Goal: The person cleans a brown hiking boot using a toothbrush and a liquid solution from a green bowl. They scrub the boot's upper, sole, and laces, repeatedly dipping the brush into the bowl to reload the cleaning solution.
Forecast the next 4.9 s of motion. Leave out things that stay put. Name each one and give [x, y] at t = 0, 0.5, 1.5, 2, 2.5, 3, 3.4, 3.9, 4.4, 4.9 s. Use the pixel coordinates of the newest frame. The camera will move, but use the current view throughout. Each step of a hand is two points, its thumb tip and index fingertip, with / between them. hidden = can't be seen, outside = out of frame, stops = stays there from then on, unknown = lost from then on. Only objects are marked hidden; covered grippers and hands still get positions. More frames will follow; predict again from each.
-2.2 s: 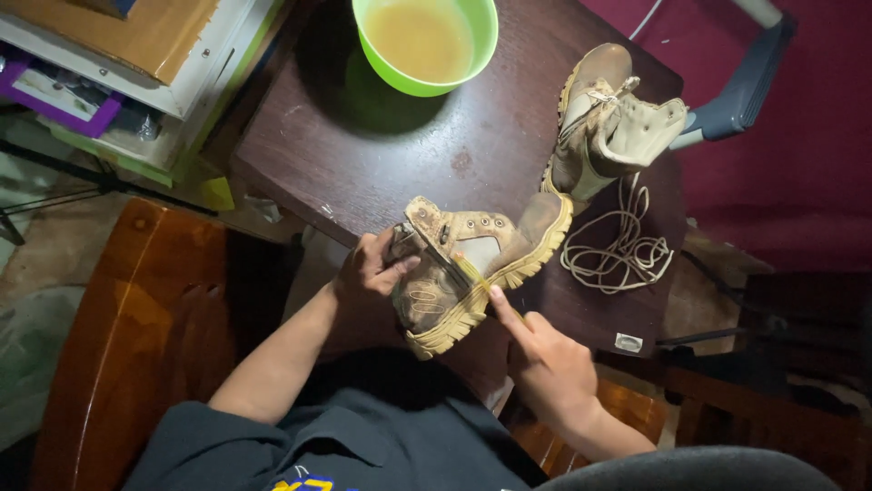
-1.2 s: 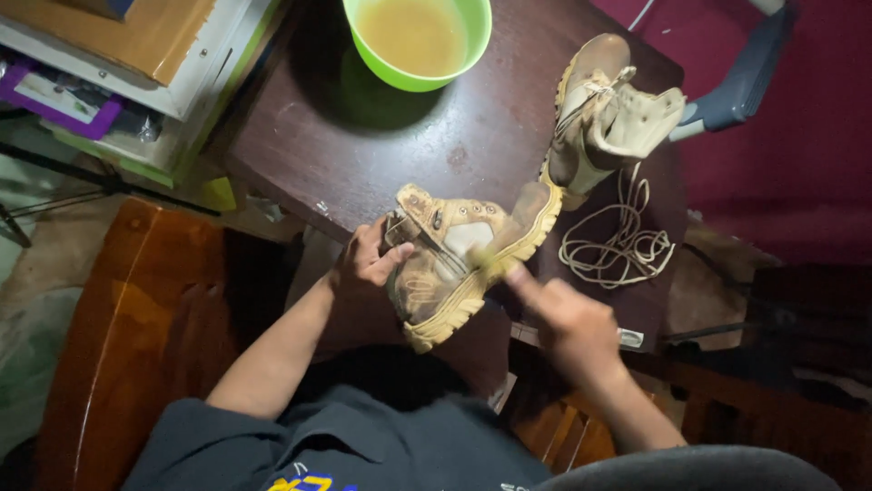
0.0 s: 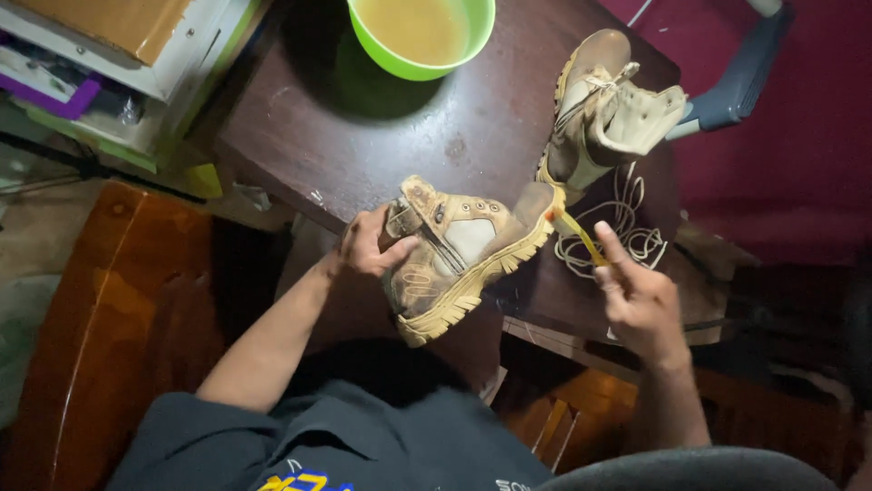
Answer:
unlaced brown hiking boot: [461, 248] [461, 261] [458, 263] [460, 262] [459, 262] [456, 267] [455, 267] [458, 267] stops
yellow toothbrush: [580, 235] [495, 277] [494, 277] [501, 268] [499, 270] [483, 279] [485, 277] [476, 278] [499, 255] [460, 294]
left hand: [427, 232]/[413, 225] [422, 248]/[415, 232] [416, 254]/[406, 240] [422, 248]/[411, 239] [427, 249]/[412, 241] [415, 255]/[409, 241] [415, 255]/[411, 243] [428, 254]/[414, 244] [414, 251]/[408, 242] [414, 248]/[402, 243]
right hand: [614, 275]/[602, 227] [554, 272]/[517, 266] [541, 264]/[514, 267] [552, 255]/[536, 260] [555, 257]/[552, 264] [531, 258]/[509, 270] [536, 257]/[509, 269] [513, 258]/[506, 271] [557, 243]/[542, 251] [532, 336]/[467, 295]

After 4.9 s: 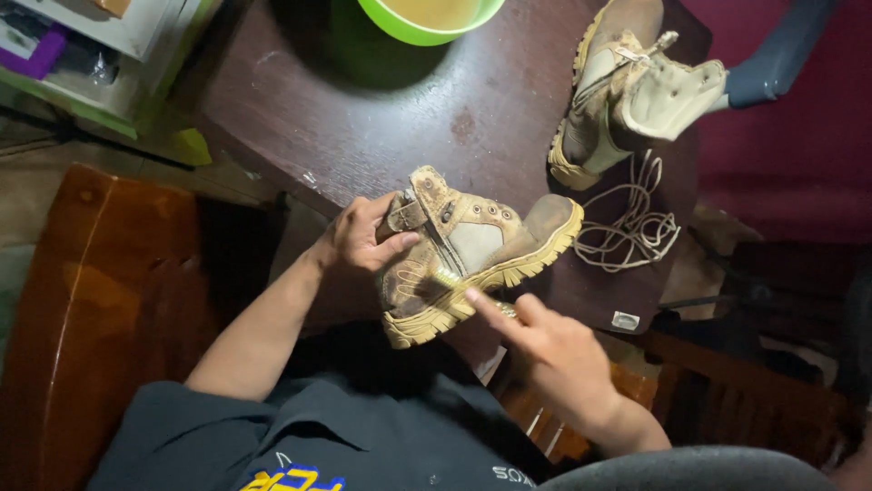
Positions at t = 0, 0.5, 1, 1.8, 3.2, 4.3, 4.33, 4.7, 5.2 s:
yellow toothbrush: [465, 289] [493, 251] [486, 249] [472, 256] [498, 230] [490, 241] [479, 250] [460, 291] [483, 285]
left hand: [416, 238]/[404, 231] [432, 230]/[415, 222] [431, 226]/[420, 220] [434, 228]/[421, 218] [428, 229]/[417, 228] [418, 227]/[412, 232] [418, 229]/[413, 229] [430, 228]/[420, 220] [425, 230]/[422, 217]
right hand: [540, 335]/[472, 292] [531, 308]/[501, 260] [527, 303]/[495, 257] [511, 307]/[483, 269] [529, 283]/[507, 239] [539, 292]/[506, 244] [534, 304]/[493, 259] [521, 338]/[481, 303] [555, 327]/[504, 291]

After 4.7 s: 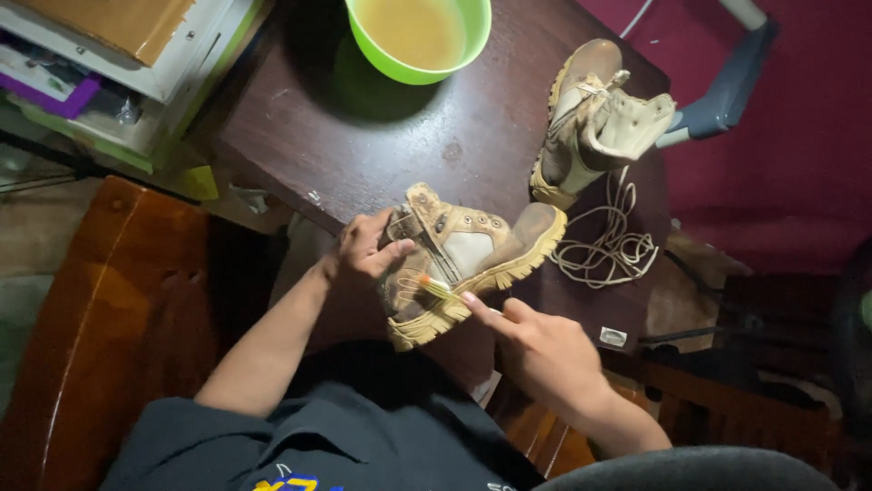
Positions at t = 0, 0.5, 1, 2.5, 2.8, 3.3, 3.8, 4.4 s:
yellow toothbrush: [451, 295] [472, 289] [466, 285] [478, 278] [504, 256] [500, 275] [487, 289] [499, 240]
right hand: [509, 338]/[471, 305] [539, 326]/[491, 294] [529, 313]/[481, 284] [554, 338]/[491, 281] [546, 317]/[518, 262] [555, 317]/[510, 282] [538, 333]/[501, 300] [539, 299]/[510, 249]

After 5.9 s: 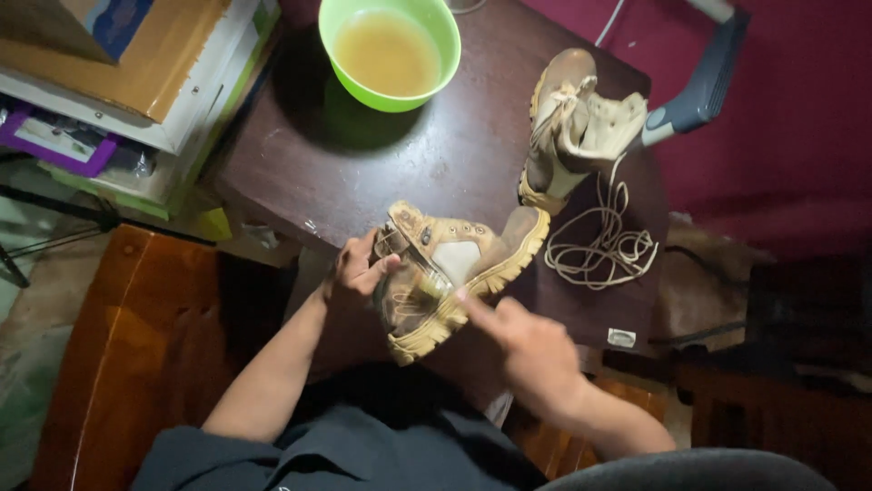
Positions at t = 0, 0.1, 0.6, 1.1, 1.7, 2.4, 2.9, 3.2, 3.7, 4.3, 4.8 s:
yellow toothbrush: [447, 289] [470, 273] [491, 262] [474, 256] [462, 283] [463, 278] [452, 278] [468, 257] [474, 283] [467, 278] [458, 292]
left hand: [399, 255]/[400, 253] [416, 255]/[415, 244] [408, 253]/[406, 247] [400, 252]/[404, 242] [398, 254]/[403, 249] [402, 255]/[399, 247] [405, 252]/[405, 242] [406, 253]/[406, 249] [414, 340]/[399, 289] [411, 294]/[395, 280] [404, 282]/[389, 268]
right hand: [527, 343]/[459, 292] [524, 315]/[483, 286] [536, 308]/[506, 275] [522, 296]/[486, 259] [539, 342]/[474, 284] [518, 331]/[476, 292] [507, 323]/[464, 287] [510, 297]/[480, 270] [531, 326]/[486, 286] [513, 324]/[476, 288] [504, 330]/[471, 299]

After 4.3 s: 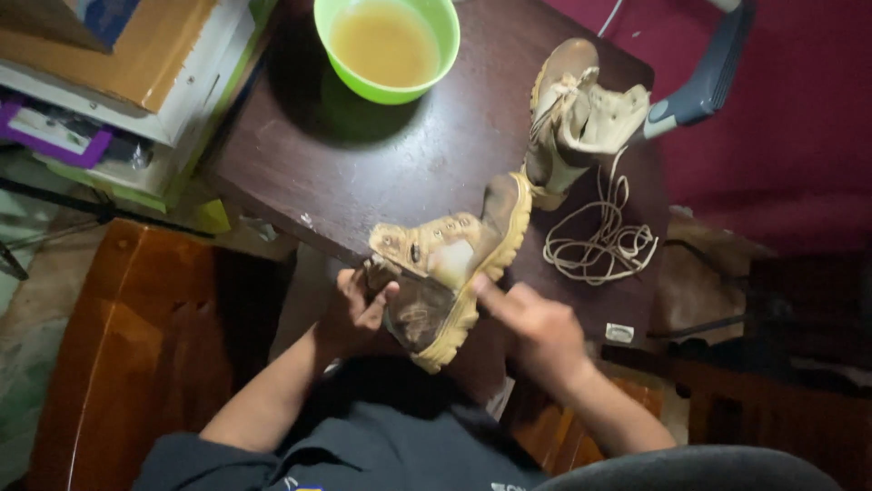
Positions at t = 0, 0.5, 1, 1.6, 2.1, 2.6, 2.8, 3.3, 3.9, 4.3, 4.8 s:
unlaced brown hiking boot: [451, 270] [448, 271] [447, 267] [448, 270] [450, 274] [449, 271] [443, 265] [438, 262] [428, 260] stops
yellow toothbrush: [463, 276] [454, 289] [459, 299] [467, 295] [463, 291] [452, 309] [566, 233] [470, 319] [493, 269] [470, 291] [471, 278]
left hand: [407, 291]/[391, 277] [400, 279]/[385, 264] [399, 273]/[384, 255] [407, 268]/[386, 248] [401, 271]/[387, 262] [402, 287]/[383, 276] [391, 275]/[386, 263] [385, 269]/[378, 259] [381, 260]/[366, 257] [385, 262]/[370, 259] [387, 265]/[365, 253]
right hand: [508, 322]/[472, 285] [499, 328]/[467, 297] [514, 333]/[475, 302] [520, 325]/[481, 293] [516, 334]/[479, 294] [511, 341]/[471, 311] [591, 281]/[583, 242] [519, 330]/[485, 318] [532, 304]/[500, 281] [517, 325]/[484, 298] [525, 323]/[487, 282]

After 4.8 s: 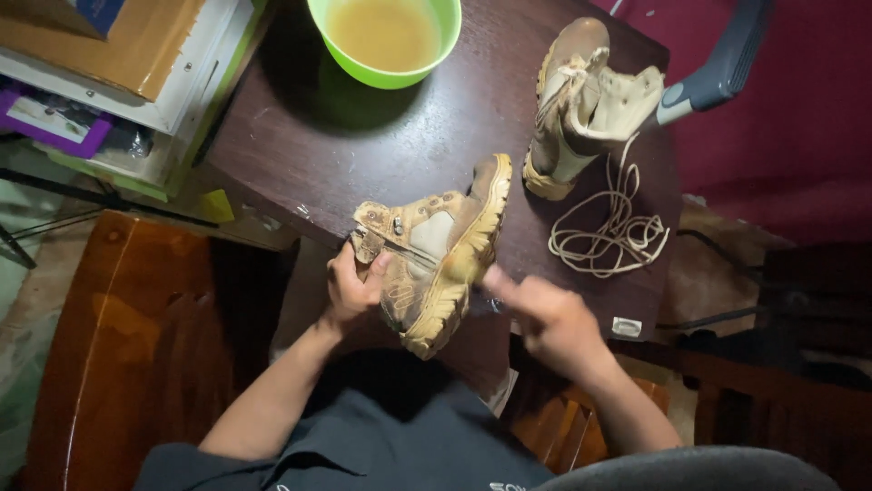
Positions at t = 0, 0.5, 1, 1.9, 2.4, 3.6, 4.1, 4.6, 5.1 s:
unlaced brown hiking boot: [433, 250] [437, 243] [454, 209] stops
yellow toothbrush: [474, 271] [497, 249] [528, 203] [484, 252] [495, 250] [470, 259] [485, 251] [507, 234] [496, 245]
left hand: [388, 257]/[366, 244] [388, 246]/[373, 240] [398, 194]/[393, 183] [401, 197]/[396, 188] [404, 198]/[399, 194] [402, 200]/[394, 195] [404, 196]/[398, 190] [402, 197]/[398, 191] [401, 199]/[391, 199]
right hand: [529, 319]/[490, 276] [547, 309]/[511, 255] [556, 264]/[539, 211] [530, 293]/[496, 257] [513, 268]/[509, 274] [514, 323]/[482, 268] [527, 309]/[498, 255] [550, 289]/[521, 236] [548, 300]/[509, 245]

